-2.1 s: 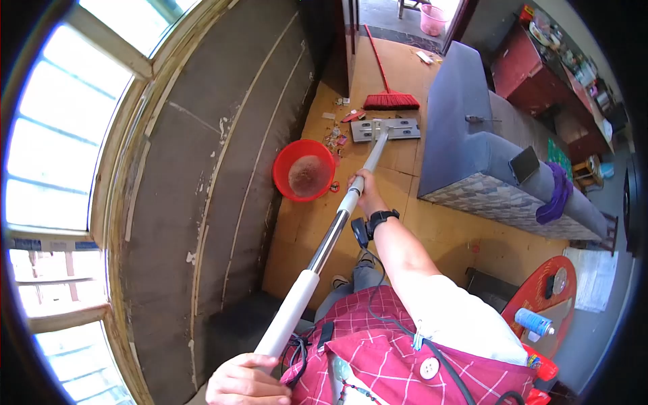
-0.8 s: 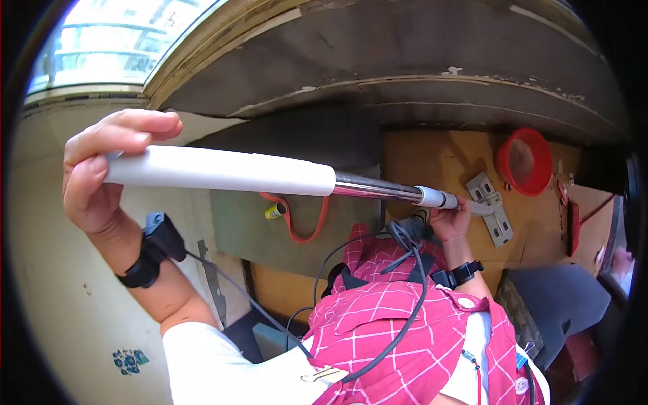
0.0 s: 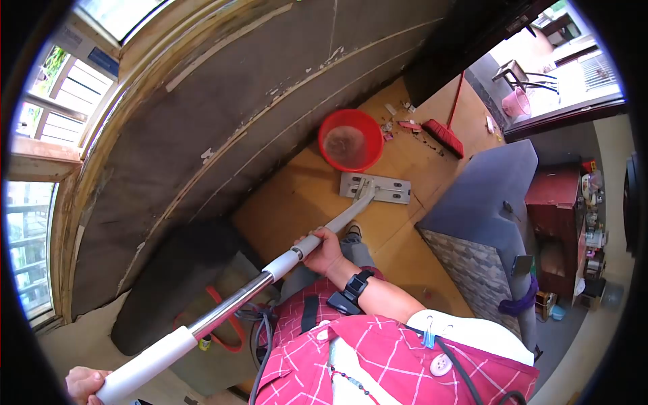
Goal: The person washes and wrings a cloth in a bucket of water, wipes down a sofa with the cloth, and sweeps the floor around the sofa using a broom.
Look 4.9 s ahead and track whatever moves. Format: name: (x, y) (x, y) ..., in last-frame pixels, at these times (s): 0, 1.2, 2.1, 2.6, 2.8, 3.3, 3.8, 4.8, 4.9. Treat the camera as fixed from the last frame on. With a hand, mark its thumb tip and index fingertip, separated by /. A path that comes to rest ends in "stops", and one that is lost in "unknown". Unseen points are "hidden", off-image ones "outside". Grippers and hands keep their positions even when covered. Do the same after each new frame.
flat mop with white and chrome handle: (280, 266) (348, 343) (466, 232) (404, 60) (393, 60) (379, 64) (343, 101) (232, 246) (232, 246)
left hand: (93, 400)/(92, 376) outside outside (316, 387)/(298, 377) (324, 401)/(313, 397) (313, 396)/(300, 391) (299, 398)/(289, 392) (275, 397)/(268, 391) (278, 389)/(269, 383)
right hand: (315, 231)/(312, 233) (387, 209)/(378, 212) (449, 195)/(446, 204) (388, 91)/(382, 90) (375, 93)/(374, 93) (373, 80)/(367, 79) (323, 162)/(323, 166) (318, 176)/(325, 160) (307, 194)/(311, 171)

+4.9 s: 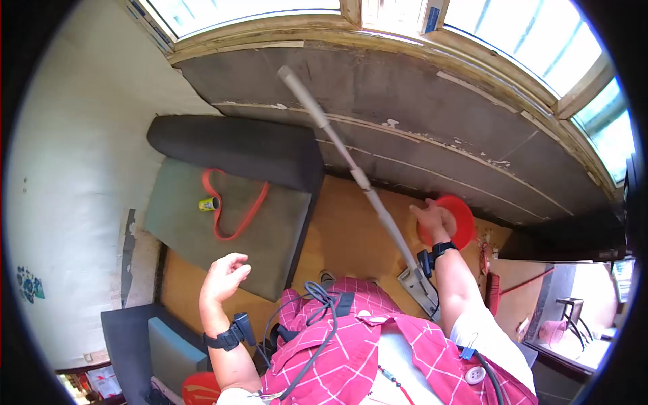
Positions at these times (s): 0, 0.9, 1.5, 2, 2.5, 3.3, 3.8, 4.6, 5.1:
flat mop with white and chrome handle: (360, 179) (360, 179) (363, 186) (522, 311) (525, 353) (525, 390) outside outside outside
left hand: (247, 269)/(246, 260) (301, 173)/(301, 176) (328, 155)/(329, 162) (459, 259)/(458, 253) (529, 355)/(545, 335) (547, 208)/(547, 205) (546, 272)/(547, 269) (536, 294)/(536, 290) (553, 297)/(553, 293)
right hand: (414, 206)/(427, 201) (396, 299)/(399, 299) (380, 315)/(381, 316) (424, 300)/(442, 291) (488, 314)/(499, 311) (521, 366)/(520, 368) outside outside outside

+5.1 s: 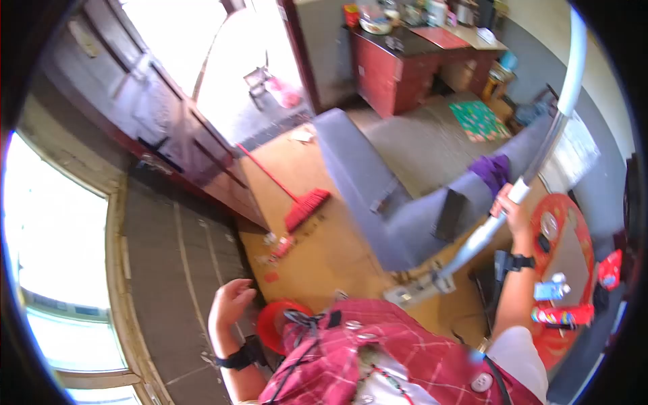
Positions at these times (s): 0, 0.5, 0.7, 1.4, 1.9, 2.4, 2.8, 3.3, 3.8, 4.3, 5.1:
flat mop with white and chrome handle: (518, 192) (507, 203) (506, 212) (511, 214) (350, 360) stops
purple cloth: (492, 172) (492, 172) (492, 172) (492, 172) (492, 172) (485, 181) (497, 170) (591, 153) (324, 159) (243, 298) (292, 322)
left hand: (252, 292)/(249, 283) (249, 229)/(247, 225) (246, 210)/(244, 209) (274, 152)/(273, 153) (296, 145)/(298, 144) (319, 144)/(320, 143) (322, 146)/(324, 142) (262, 224)/(260, 222) (233, 313)/(232, 312) (283, 358)/(286, 360) (294, 330)/(294, 327)
right hand: (497, 197)/(502, 197) (496, 204)/(498, 200) (494, 207)/(499, 204) (492, 209)/(507, 207) (511, 208)/(524, 214) (493, 197)/(507, 197) (513, 186)/(515, 191) (593, 153)/(590, 144) (309, 157)/(303, 142) (230, 304)/(225, 303) (288, 324)/(280, 335)

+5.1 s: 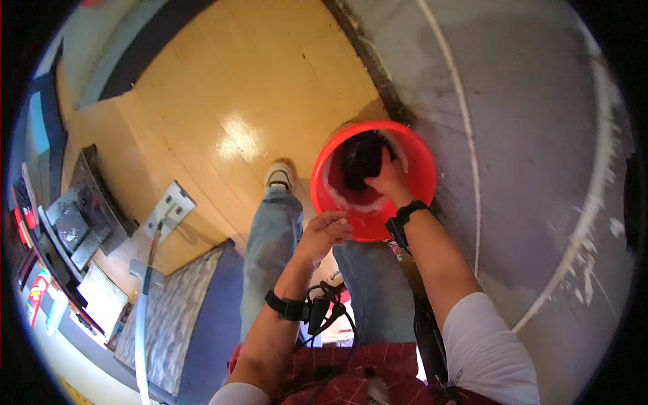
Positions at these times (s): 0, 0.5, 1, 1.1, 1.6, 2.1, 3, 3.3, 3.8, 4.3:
purple cloth: (362, 159) (354, 173) (367, 208) (363, 199) (368, 161) (345, 169) (369, 196) (364, 169) (343, 181) (386, 236)
left hand: (344, 221)/(347, 216) (340, 192)/(334, 187) (363, 168)/(371, 175) (361, 170)/(369, 175) (356, 160)/(355, 159) (351, 165)/(343, 155) (365, 166)/(363, 173) (348, 159)/(353, 163) (346, 166)/(338, 164) (399, 213)/(400, 219)
right hand: (367, 181)/(387, 144) (358, 202)/(358, 192) (369, 234)/(376, 212) (360, 208)/(369, 194) (382, 150)/(388, 138) (349, 171)/(339, 161) (379, 179)/(381, 176) (387, 147)/(397, 140) (347, 197)/(348, 184) (406, 305)/(398, 292)

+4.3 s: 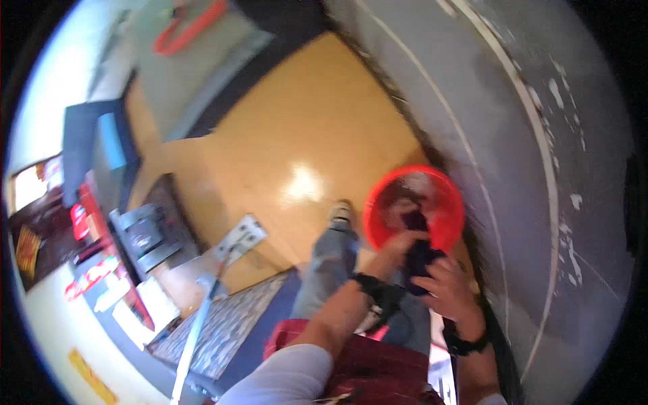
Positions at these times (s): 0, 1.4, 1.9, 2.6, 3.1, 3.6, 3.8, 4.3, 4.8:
purple cloth: (418, 253) (443, 274) (458, 272) (451, 316) (447, 304) (442, 270) (436, 266) (430, 341) (451, 387)
left hand: (428, 234)/(429, 240) (470, 337)/(452, 289) (448, 327)/(448, 272) (434, 370)/(464, 340) (434, 311)/(461, 297) (452, 310)/(407, 252) (447, 309)/(409, 252) (427, 378)/(437, 327) (431, 372)/(473, 352)
right hand: (424, 296)/(417, 282) (462, 237)/(440, 224) (448, 247)/(458, 229) (507, 224)/(472, 205) (487, 254)/(456, 242) (427, 248)/(426, 233) (422, 243)/(427, 222) (475, 312)/(460, 271) unknown

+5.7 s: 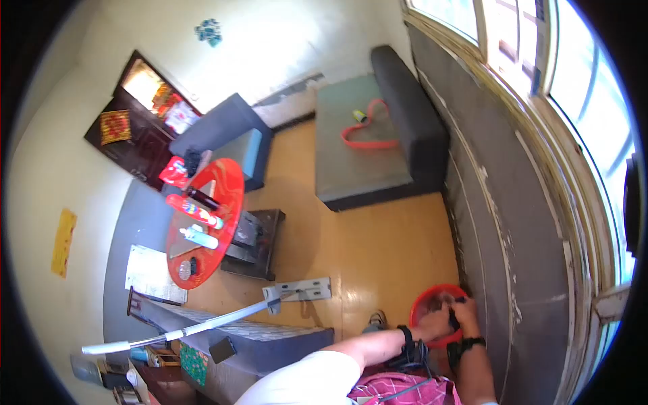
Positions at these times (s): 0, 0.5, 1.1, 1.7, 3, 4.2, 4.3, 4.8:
purple cloth: (455, 315) (442, 314) (321, 234) (272, 178) (227, 118) (226, 97) (226, 97) (212, 107)
left hand: (452, 327)/(443, 307) (437, 324)/(426, 302) (317, 234)/(317, 229) (258, 174)/(259, 169) (223, 115)/(223, 116) (208, 119)/(210, 120) (209, 123)/(210, 124) (215, 117)/(220, 120)
right hand: (449, 298)/(456, 299) (442, 303)/(449, 299) (330, 228)/(329, 229) (293, 174)/(295, 175) (239, 117)/(245, 119) (225, 103)/(224, 97) (225, 103)/(223, 98) (211, 111)/(207, 108)

